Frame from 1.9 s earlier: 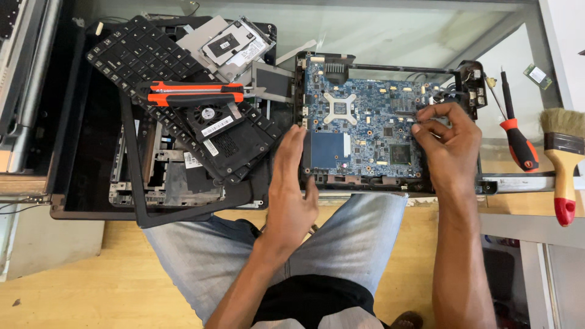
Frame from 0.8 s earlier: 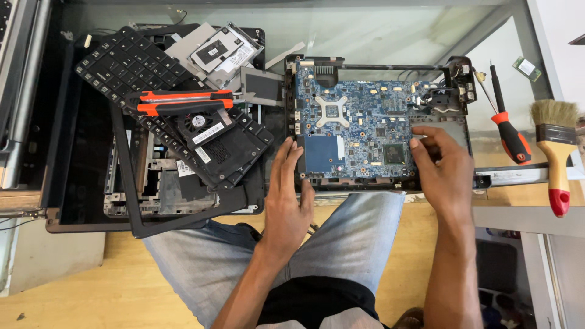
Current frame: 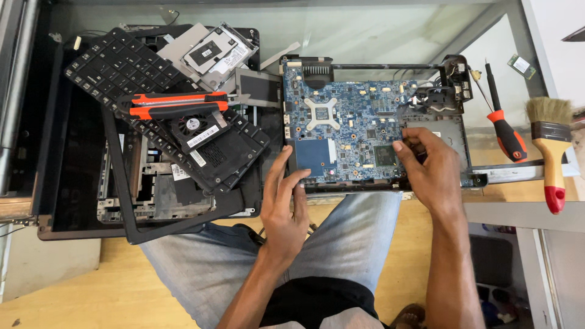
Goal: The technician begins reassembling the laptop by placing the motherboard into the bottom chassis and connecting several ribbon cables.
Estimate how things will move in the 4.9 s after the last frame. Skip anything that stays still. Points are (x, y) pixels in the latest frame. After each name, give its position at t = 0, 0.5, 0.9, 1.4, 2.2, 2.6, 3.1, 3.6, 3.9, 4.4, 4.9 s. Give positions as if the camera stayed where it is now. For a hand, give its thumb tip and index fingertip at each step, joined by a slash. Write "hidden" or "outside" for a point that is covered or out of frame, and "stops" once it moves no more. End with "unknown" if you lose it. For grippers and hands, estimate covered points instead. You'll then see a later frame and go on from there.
black wire cable with white plug: (421, 101) (421, 101) (421, 101) (421, 101) (421, 101) (421, 101) (418, 99) (415, 97) (416, 96) (417, 96) (450, 77)
left hand: (295, 183)/(309, 172) (300, 192)/(315, 173) (308, 188)/(312, 166) (303, 190)/(308, 173) (331, 184)/(327, 164) (350, 193)/(338, 153) (347, 194)/(338, 153) (364, 194)/(337, 150) (392, 139)/(389, 108) (386, 135)/(391, 107) (405, 120)/(395, 87)
right hand: (399, 142)/(402, 138) (398, 141)/(404, 134) (403, 141)/(401, 144) (401, 145)/(401, 149) (400, 145)/(404, 153) (423, 137)/(424, 120) (426, 113)/(422, 101) (421, 101)/(414, 88) (422, 106)/(417, 91) (417, 102)/(414, 88) (453, 85)/(452, 82)

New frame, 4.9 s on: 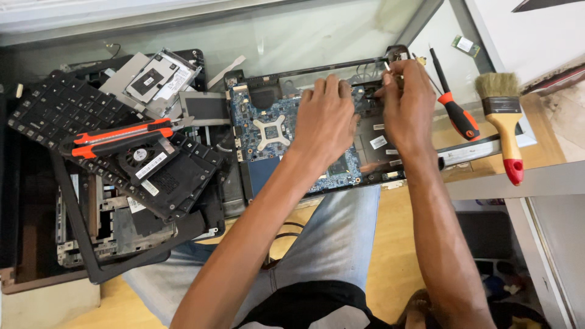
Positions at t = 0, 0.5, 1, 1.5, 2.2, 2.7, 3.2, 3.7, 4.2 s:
black wire cable with white plug: (388, 69) (383, 84) (366, 96) (364, 94) (362, 90) (359, 90) (355, 94) stops
left hand: (357, 117)/(341, 86) (355, 113)/(341, 93) (349, 97)/(339, 89) (341, 91)/(338, 86) (346, 94)/(349, 90) (345, 89)/(355, 80) (344, 92)/(351, 87) stops
right hand: (392, 77)/(390, 75) (378, 84)/(374, 82) (372, 96)/(362, 90) (375, 95)/(364, 87) (370, 88)/(365, 89) (367, 89)/(361, 90) (372, 89)/(362, 96) (367, 90)/(358, 95) (361, 97)/(355, 98)

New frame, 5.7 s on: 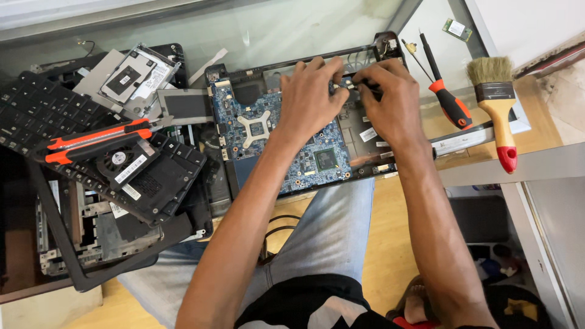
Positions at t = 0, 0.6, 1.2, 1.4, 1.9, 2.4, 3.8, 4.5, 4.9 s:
black wire cable with white plug: (351, 83) (350, 84) (339, 89) (337, 88) (337, 88) (338, 88) (334, 92) (344, 85) (344, 85)
left hand: (344, 91)/(340, 80) (331, 79)/(341, 84) (329, 81)/(337, 83) (329, 84)/(338, 82) (329, 87)/(338, 82) (327, 87)/(338, 81) (315, 193)/(309, 151) (274, 197)/(278, 174) (295, 181)/(304, 164)
right hand: (365, 88)/(355, 78) (363, 85)/(353, 76) (350, 96)/(341, 87) (349, 99)/(338, 89) (349, 102)/(337, 88) (350, 102)/(339, 90) (341, 114)/(332, 95) (396, 175)/(391, 161) (401, 179)/(401, 158)

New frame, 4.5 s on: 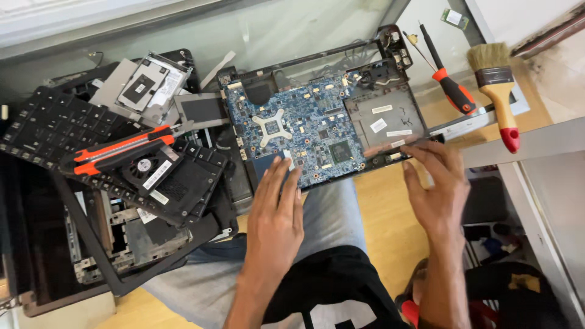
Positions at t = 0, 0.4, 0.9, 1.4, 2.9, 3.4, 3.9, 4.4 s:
left hand: (297, 191)/(300, 169) (316, 174)/(323, 158) (354, 145)/(372, 150) (343, 126)/(348, 141) (358, 123)/(360, 133) stops
right hand: (410, 161)/(405, 149) (415, 165)/(415, 145) (406, 173)/(406, 150) (388, 175)/(378, 170) (347, 199)/(340, 188) (341, 197)/(340, 176) (317, 190)/(327, 176) (326, 185)/(327, 174)

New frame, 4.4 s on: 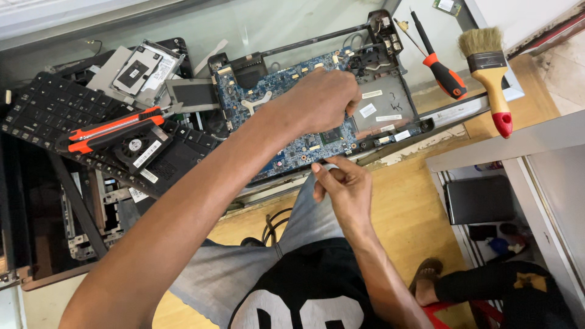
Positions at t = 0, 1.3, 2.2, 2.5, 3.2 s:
left hand: (346, 109)/(352, 116) (345, 110)/(348, 120) (340, 112)/(344, 124) (335, 115)/(345, 124) (313, 126)/(328, 120)
right hand: (315, 168)/(316, 158) (319, 169)/(329, 153) (334, 176)/(325, 161) (347, 182)/(337, 166) (362, 164)/(353, 155)

